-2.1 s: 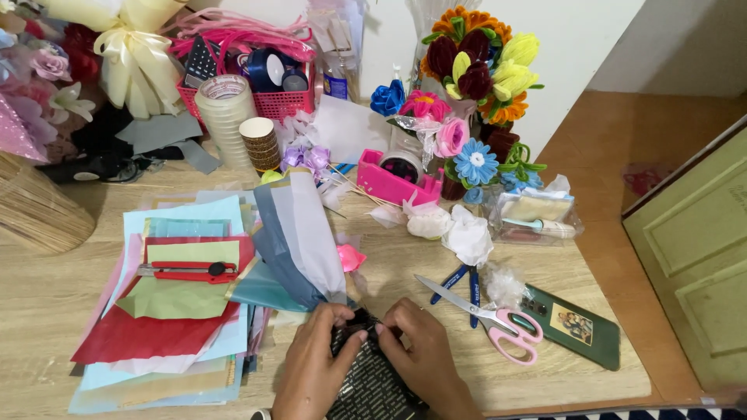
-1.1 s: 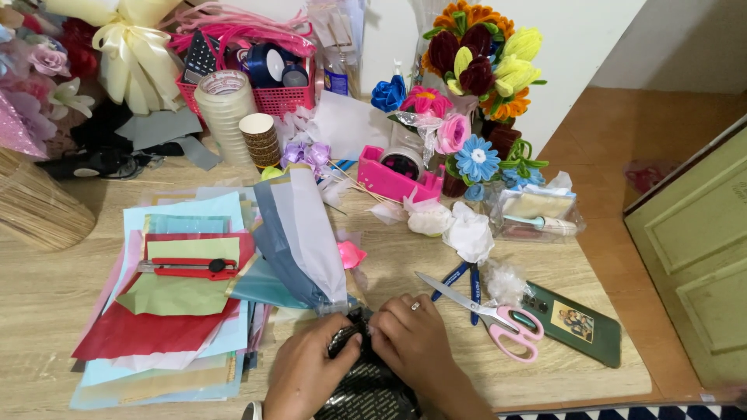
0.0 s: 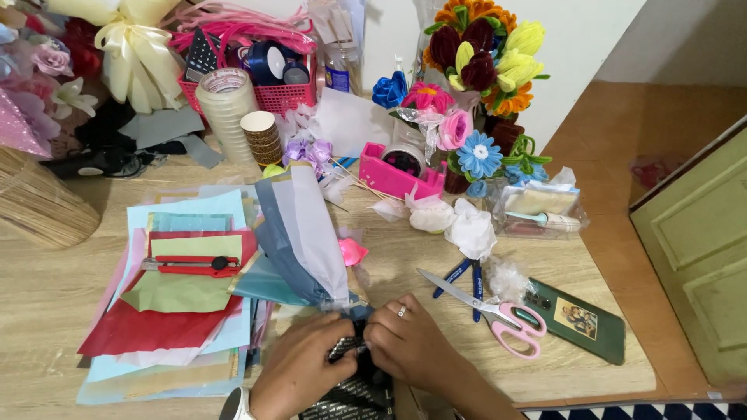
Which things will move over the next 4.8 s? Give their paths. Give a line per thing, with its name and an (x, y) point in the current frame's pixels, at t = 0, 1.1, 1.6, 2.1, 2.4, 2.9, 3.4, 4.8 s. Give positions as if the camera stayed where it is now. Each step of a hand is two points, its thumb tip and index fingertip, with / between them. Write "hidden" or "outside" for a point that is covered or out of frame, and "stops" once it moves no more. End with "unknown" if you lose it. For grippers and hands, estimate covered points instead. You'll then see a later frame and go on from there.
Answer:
black wrapping paper with gold print: (356, 379) (371, 350) (366, 347) (354, 354) (357, 355) (357, 366) (355, 367) (328, 356)
left hand: (357, 354)/(355, 346) (362, 376)/(387, 355) (375, 367)/(380, 358) (368, 364)/(362, 366) (366, 361)/(355, 370) (362, 356)/(354, 365) (341, 348)/(342, 353) (361, 365)/(367, 388)
right hand: (369, 336)/(371, 339) (389, 289)/(389, 291) (390, 292)/(392, 295) (381, 369)/(378, 371) (382, 372)/(375, 365) (376, 366)/(388, 370) (389, 361)/(383, 367) (384, 373)/(370, 365)

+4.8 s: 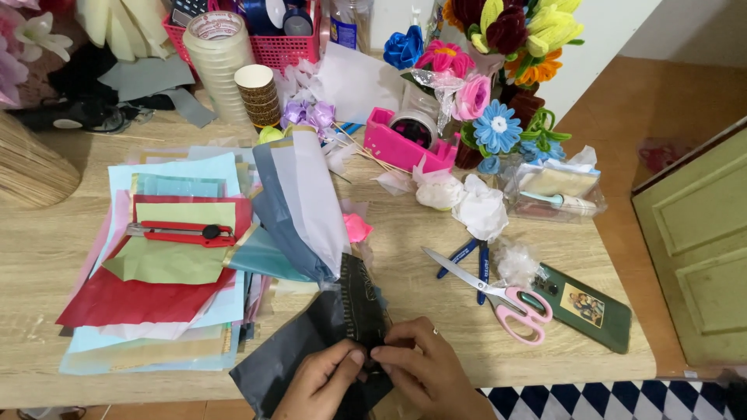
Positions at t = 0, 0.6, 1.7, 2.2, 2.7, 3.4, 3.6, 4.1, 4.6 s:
black wrapping paper with gold print: (327, 338) (328, 340) hidden hidden (344, 351) (342, 354) (345, 348) (338, 351) (292, 388)
left hand: (361, 348)/(367, 371) (367, 350)/(377, 355) unknown
right hand: (387, 359)/(373, 351) (389, 365)/(381, 364) (522, 257)/(518, 246) (510, 257)/(508, 231) (384, 316)/(384, 323) (509, 276)/(509, 279) (567, 250)/(561, 252) (525, 267)/(527, 261) (346, 372)/(354, 363)

